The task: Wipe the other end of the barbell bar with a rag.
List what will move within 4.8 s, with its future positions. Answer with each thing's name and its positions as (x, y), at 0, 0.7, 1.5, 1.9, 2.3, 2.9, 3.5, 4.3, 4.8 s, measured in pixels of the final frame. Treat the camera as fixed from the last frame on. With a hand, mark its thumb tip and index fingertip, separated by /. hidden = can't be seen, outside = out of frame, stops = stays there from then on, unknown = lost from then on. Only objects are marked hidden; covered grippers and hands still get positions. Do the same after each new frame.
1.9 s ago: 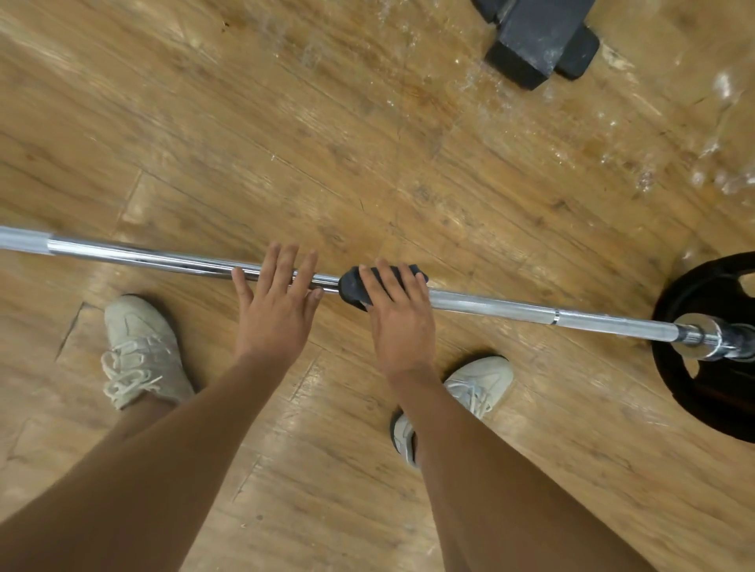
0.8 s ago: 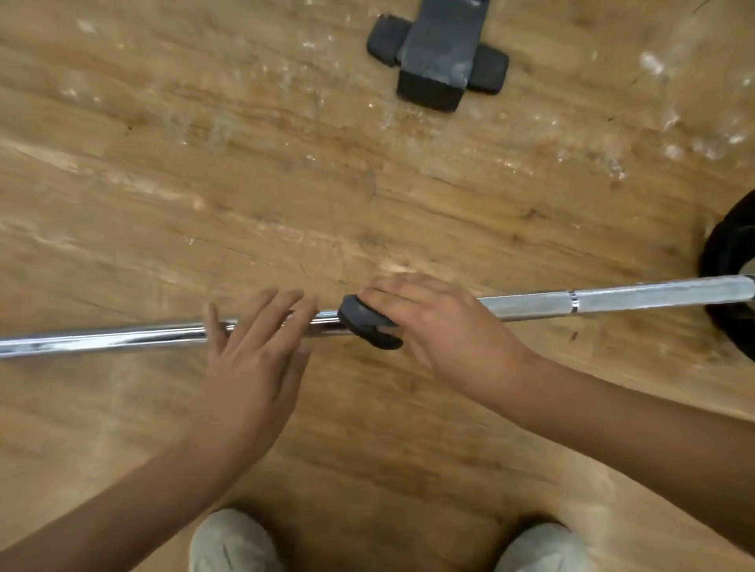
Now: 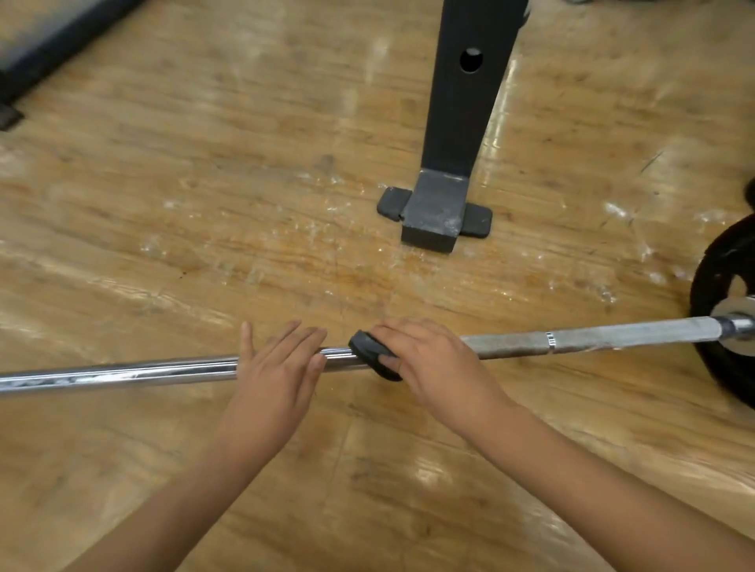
dark gray rag: (377, 353) (383, 285) (403, 241) (410, 235) (411, 244) (394, 266) (397, 299) (417, 336) (424, 344)
steel barbell with black weight plate: (337, 359) (340, 291) (346, 249) (350, 246) (351, 252) (348, 272) (349, 302) (356, 342) (356, 354)
left hand: (319, 349)/(320, 335) (324, 298)/(318, 274) (326, 251)/(323, 226) (326, 249)/(321, 222) (327, 256)/(322, 228) (321, 284)/(319, 251) (342, 335)/(317, 281) (348, 389)/(317, 327) (349, 404)/(315, 340)
right hand: (383, 358)/(373, 333) (383, 283)/(378, 277) (407, 241)/(394, 224) (408, 236)/(399, 225) (413, 245)/(399, 226) (392, 271)/(380, 247) (407, 314)/(393, 285) (426, 348)/(415, 319) (423, 348)/(416, 328)

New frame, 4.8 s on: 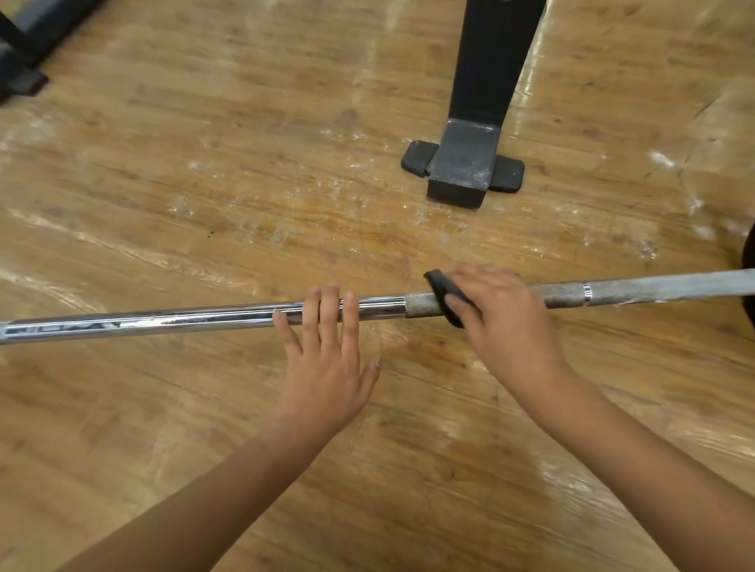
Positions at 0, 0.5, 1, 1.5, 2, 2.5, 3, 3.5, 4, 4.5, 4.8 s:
dark gray rag: (452, 296) (461, 309) (512, 301) (522, 325) (504, 381) (531, 383) (514, 322) (506, 280) (523, 237) (492, 207) (457, 196)
steel barbell with black weight plate: (382, 307) (404, 316) (444, 317) (448, 340) (448, 392) (449, 389) (448, 332) (451, 287) (457, 249) (450, 218) (423, 206)
left hand: (376, 356)/(342, 292) (422, 321)/(408, 270) (430, 322)/(427, 294) (444, 357)/(427, 315) (441, 422)/(437, 365) (435, 416)/(437, 362) (433, 354)/(426, 307) (439, 307)/(424, 258) (440, 248)/(418, 222) (433, 216)/(410, 198) (413, 217)/(398, 179)
right hand: (452, 299)/(444, 280) (473, 314)/(460, 291) (512, 305)/(504, 286) (512, 339)/(503, 313) (507, 395)/(487, 366) (538, 387)/(524, 352) (513, 333)/(502, 307) (517, 282)/(504, 260) (524, 239)/(512, 217) (493, 212)/(486, 201) (461, 209)/(455, 188)

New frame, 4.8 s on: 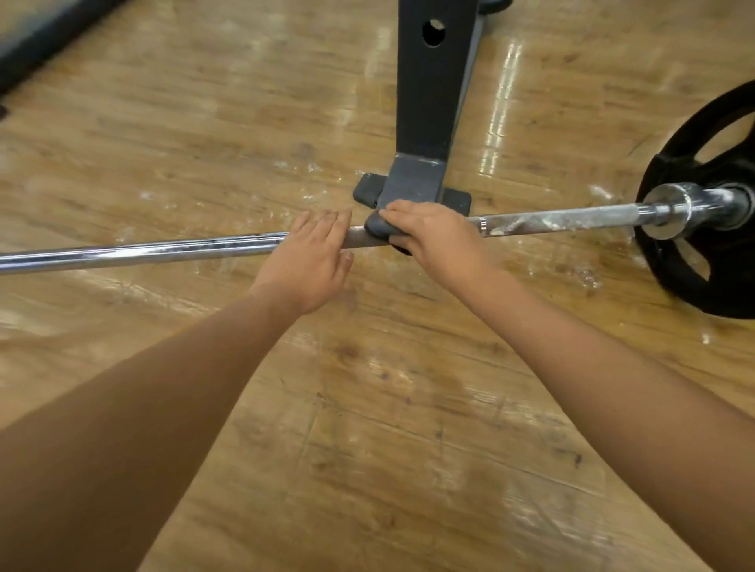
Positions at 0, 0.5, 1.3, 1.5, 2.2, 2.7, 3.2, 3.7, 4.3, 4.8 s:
dark gray rag: (388, 226) (372, 226) (478, 246) (477, 257) (516, 290) (499, 314) (515, 319) (509, 346) (524, 393) (506, 332)
steel barbell with black weight plate: (359, 236) (341, 233) (443, 254) (447, 266) (457, 304) (445, 322) (449, 329) (445, 359) (459, 399) (446, 342)
left hand: (346, 247)/(334, 210) (331, 246)/(317, 212) (433, 264)/(425, 237) (433, 282)/(425, 244) (437, 333)/(430, 281) (452, 354)/(435, 301) (431, 349)/(416, 302) (438, 387)/(418, 331) (438, 427)/(427, 364) (435, 363)/(417, 308)
right hand: (392, 239)/(387, 218) (376, 235)/(366, 214) (478, 254)/(474, 229) (478, 257)/(475, 232) (505, 309)/(496, 281) (494, 328)/(483, 301) (518, 323)/(510, 299) (493, 369)/(485, 337) (552, 396)/(521, 368) (501, 350)/(488, 322)

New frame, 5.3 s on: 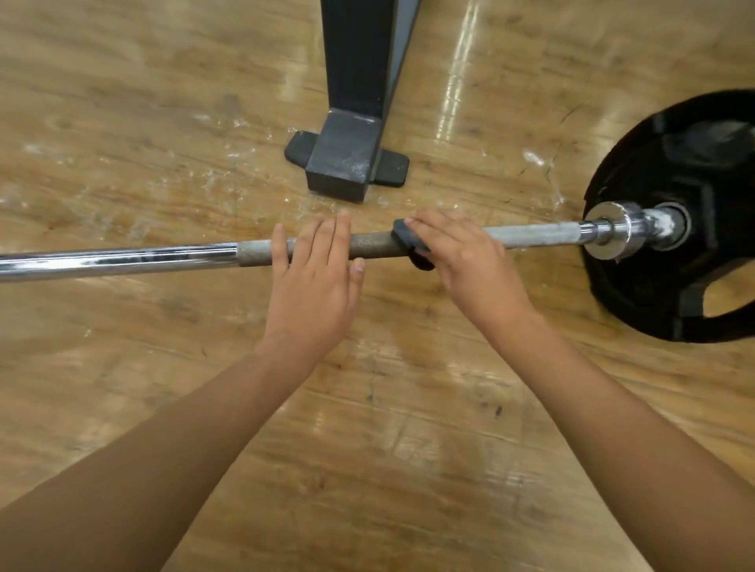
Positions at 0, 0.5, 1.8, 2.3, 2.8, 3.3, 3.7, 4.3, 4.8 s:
dark gray rag: (418, 241) (435, 192) (456, 172) (465, 174) (468, 170) (470, 169) (474, 172) (476, 176) (477, 165)
steel barbell with black weight plate: (375, 245) (393, 200) (423, 176) (425, 175) (424, 173) (424, 176) (425, 175) (427, 176) (423, 170)
left hand: (352, 255)/(334, 215) (348, 199)/(330, 179) (408, 215)/(400, 158) (408, 226)/(401, 155) (397, 219)/(404, 151) (397, 220)/(404, 151) (397, 219)/(404, 153) (397, 217)/(406, 153) (394, 214)/(402, 147)
right hand: (430, 243)/(416, 218) (437, 195)/(430, 173) (449, 179)/(446, 162) (470, 183)/(460, 153) (469, 176)/(466, 152) (469, 197)/(456, 157) (483, 194)/(468, 153) (490, 190)/(474, 152) (488, 199)/(465, 155)

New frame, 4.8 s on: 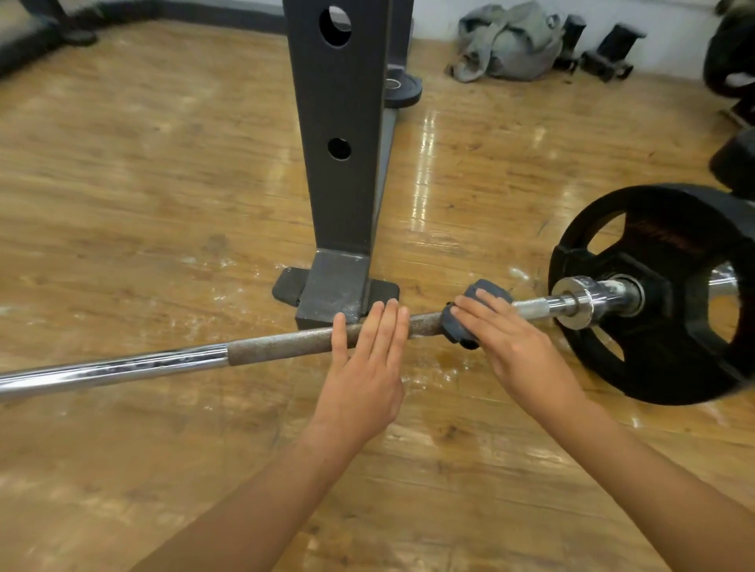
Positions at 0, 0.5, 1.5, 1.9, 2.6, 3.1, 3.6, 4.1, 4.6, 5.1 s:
dark gray rag: (473, 314) (454, 287) (465, 298) (463, 340) (474, 385) (480, 423) (495, 452) (508, 437) (508, 419) (555, 439)
steel barbell with black weight plate: (419, 326) (412, 297) (419, 304) (424, 344) (433, 398) (438, 430) (450, 452) (452, 437) (450, 433) (484, 447)
left hand: (393, 369)/(395, 306) (385, 344)/(384, 280) (416, 347)/(387, 289) (428, 381)/(402, 325) (432, 444)/(413, 376) (436, 492)/(422, 415) (436, 518)/(426, 439) (439, 501)/(422, 423) (444, 502)/(418, 421) (430, 539)/(452, 438)
right hand: (489, 345)/(460, 307) (466, 294)/(448, 266) (470, 300)/(454, 273) (478, 357)/(458, 317) (484, 411)/(470, 367) (493, 456)/(466, 411) (527, 480)/(483, 439) (512, 466)/(471, 425) (518, 454)/(493, 399) (578, 478)/(542, 407)

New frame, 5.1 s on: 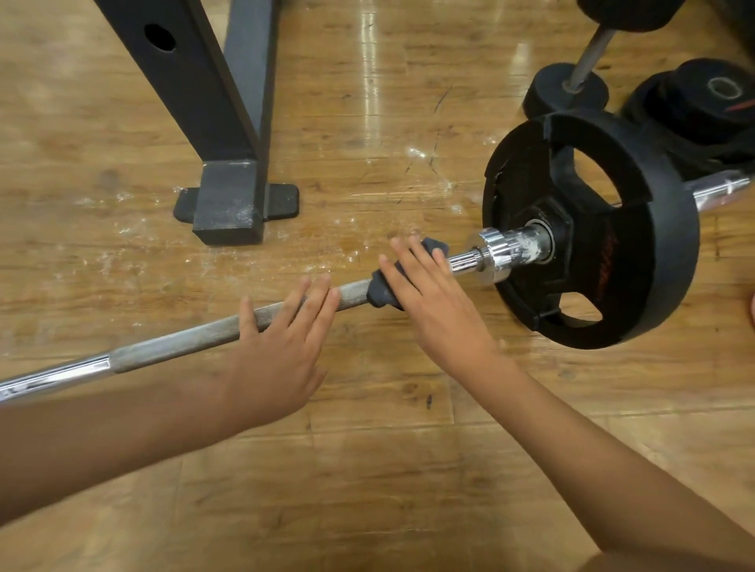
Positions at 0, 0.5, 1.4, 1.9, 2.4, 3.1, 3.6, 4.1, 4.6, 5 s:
dark gray rag: (405, 275) (438, 258) (416, 264) (414, 212) (396, 197) (398, 216) (486, 192) (476, 216) (474, 197) (473, 196)
steel barbell with black weight plate: (352, 295) (372, 284) (371, 275) (364, 234) (352, 200) (357, 230) (378, 236) stops
left hand: (317, 369)/(321, 291) (369, 309)/(338, 264) (354, 282)/(335, 254) (341, 239)/(324, 218) (329, 203)/(314, 192) (340, 236)/(322, 216) (343, 248)/(324, 225) stops
right hand: (428, 302)/(389, 250) (450, 281)/(432, 227) (432, 284)/(403, 244) (428, 231)/(407, 183) (414, 220)/(382, 172) (415, 228)/(385, 186) (509, 206)/(490, 154) (494, 245)/(478, 184) (489, 213)/(474, 164) (475, 204)/(471, 159)

